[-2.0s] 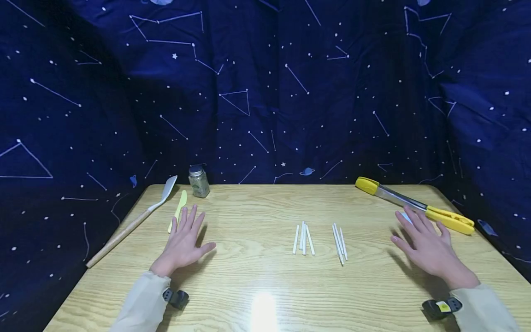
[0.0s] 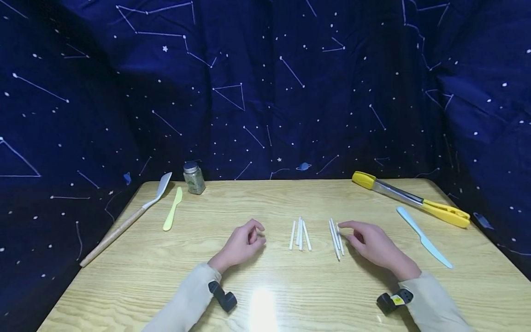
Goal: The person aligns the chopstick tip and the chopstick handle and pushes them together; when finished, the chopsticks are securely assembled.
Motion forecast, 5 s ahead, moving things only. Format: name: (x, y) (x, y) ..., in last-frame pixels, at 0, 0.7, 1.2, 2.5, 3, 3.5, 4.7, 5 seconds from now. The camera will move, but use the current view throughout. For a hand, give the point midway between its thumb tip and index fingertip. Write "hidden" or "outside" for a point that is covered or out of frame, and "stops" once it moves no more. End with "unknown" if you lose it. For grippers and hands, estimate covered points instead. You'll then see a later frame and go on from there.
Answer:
white chopstick handle: (292, 235) (292, 235) (292, 235) (289, 234) (285, 226) (285, 226) (276, 223) (276, 224)
white chopstick tip: (334, 242) (334, 242) (334, 242) (332, 244) (335, 231) (327, 223) (308, 221) (308, 221)
left hand: (270, 235) (292, 246) (294, 247) (286, 243) (283, 238) (279, 234) (267, 230) (267, 230)
right hand: (348, 231) (342, 238) (338, 238) (335, 240) (340, 231) (332, 224) (312, 222) (313, 222)

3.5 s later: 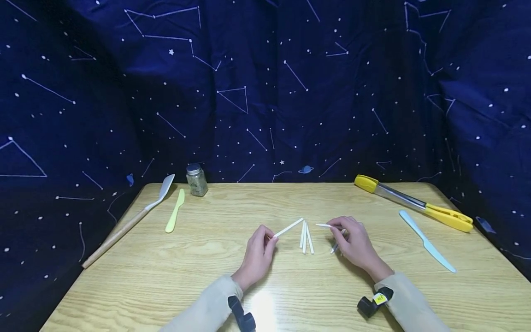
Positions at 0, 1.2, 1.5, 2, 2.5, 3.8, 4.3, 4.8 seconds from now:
white chopstick tip: (330, 226) (311, 224) (311, 223) (311, 222) (312, 223) stops
left hand: (282, 237) (270, 232) (270, 232) (272, 232) (272, 233) (271, 231) (272, 232) (274, 237)
right hand: (335, 226) (315, 224) stops

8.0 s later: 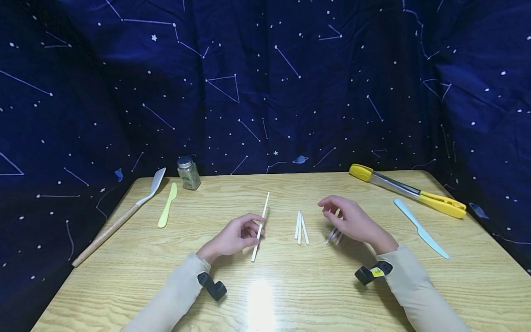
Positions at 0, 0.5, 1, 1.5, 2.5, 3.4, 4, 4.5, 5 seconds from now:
white chopstick handle: (256, 245) (240, 236) (225, 230) (216, 227) stops
white chopstick tip: (265, 209) (243, 203) (226, 199) (220, 198) stops
left hand: (268, 231) (250, 223) (235, 219) (226, 215) (226, 207) (256, 222) (291, 231) (299, 233) (294, 230)
right hand: (326, 210) (331, 211) (334, 209) (337, 212) (337, 222) (338, 225) (337, 230) stops

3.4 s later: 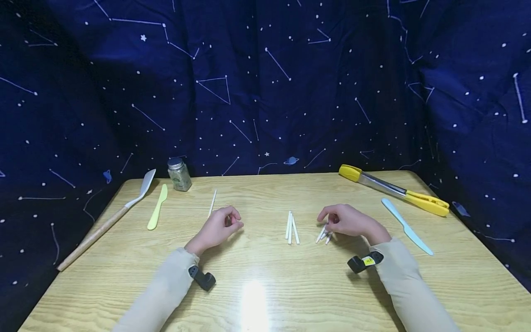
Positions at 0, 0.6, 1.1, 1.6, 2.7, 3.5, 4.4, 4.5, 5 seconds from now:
white chopstick handle: (288, 226) (288, 226) (288, 226) (284, 222) (280, 216) (272, 221) (265, 224) (267, 224) (270, 228)
white chopstick tip: (322, 231) (322, 232) (322, 232) (323, 232) (325, 227) (315, 212) (306, 221) (305, 221) (300, 224)
left hand: (247, 222) (282, 231) (290, 232) (285, 230) (277, 227) (264, 228) (256, 229) (257, 229) (260, 232)
right hand: (328, 225) (327, 229) (327, 230) (329, 233) (328, 227) (318, 213) (306, 221) (305, 222) (302, 226)

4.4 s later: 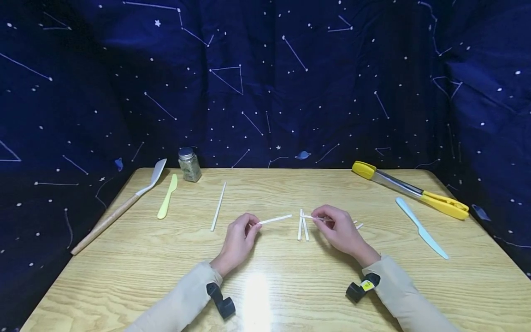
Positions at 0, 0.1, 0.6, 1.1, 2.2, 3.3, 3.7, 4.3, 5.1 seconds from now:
white chopstick handle: (275, 219) (277, 220) (280, 224) (279, 222) (280, 224) (280, 227) (283, 229) (284, 236) (278, 264)
white chopstick tip: (318, 219) (317, 219) (312, 222) (312, 221) (313, 221) (310, 224) (312, 223) (313, 226) (302, 242)
left hand: (266, 225) (267, 225) (270, 227) (269, 228) (269, 227) (270, 231) (275, 235) (281, 243) (292, 257)
right hand: (318, 219) (317, 219) (313, 223) (314, 222) (314, 223) (313, 225) (315, 224) (318, 226) (309, 240)

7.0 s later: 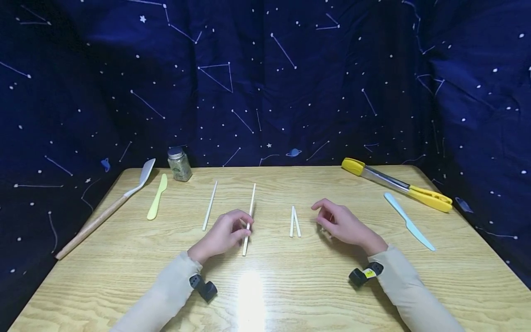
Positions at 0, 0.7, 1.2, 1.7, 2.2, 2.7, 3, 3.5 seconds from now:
white chopstick handle: (246, 239) (216, 216) (216, 216) (211, 219) (207, 218) stops
white chopstick tip: (252, 201) (213, 182) (216, 183) (214, 193) stops
left hand: (258, 228) (225, 203) (224, 204) (222, 209) (218, 207) (219, 204) (225, 205) (251, 216)
right hand: (320, 214) (324, 214) (324, 214) (323, 218) (326, 215) (335, 216) (338, 220) (335, 222)

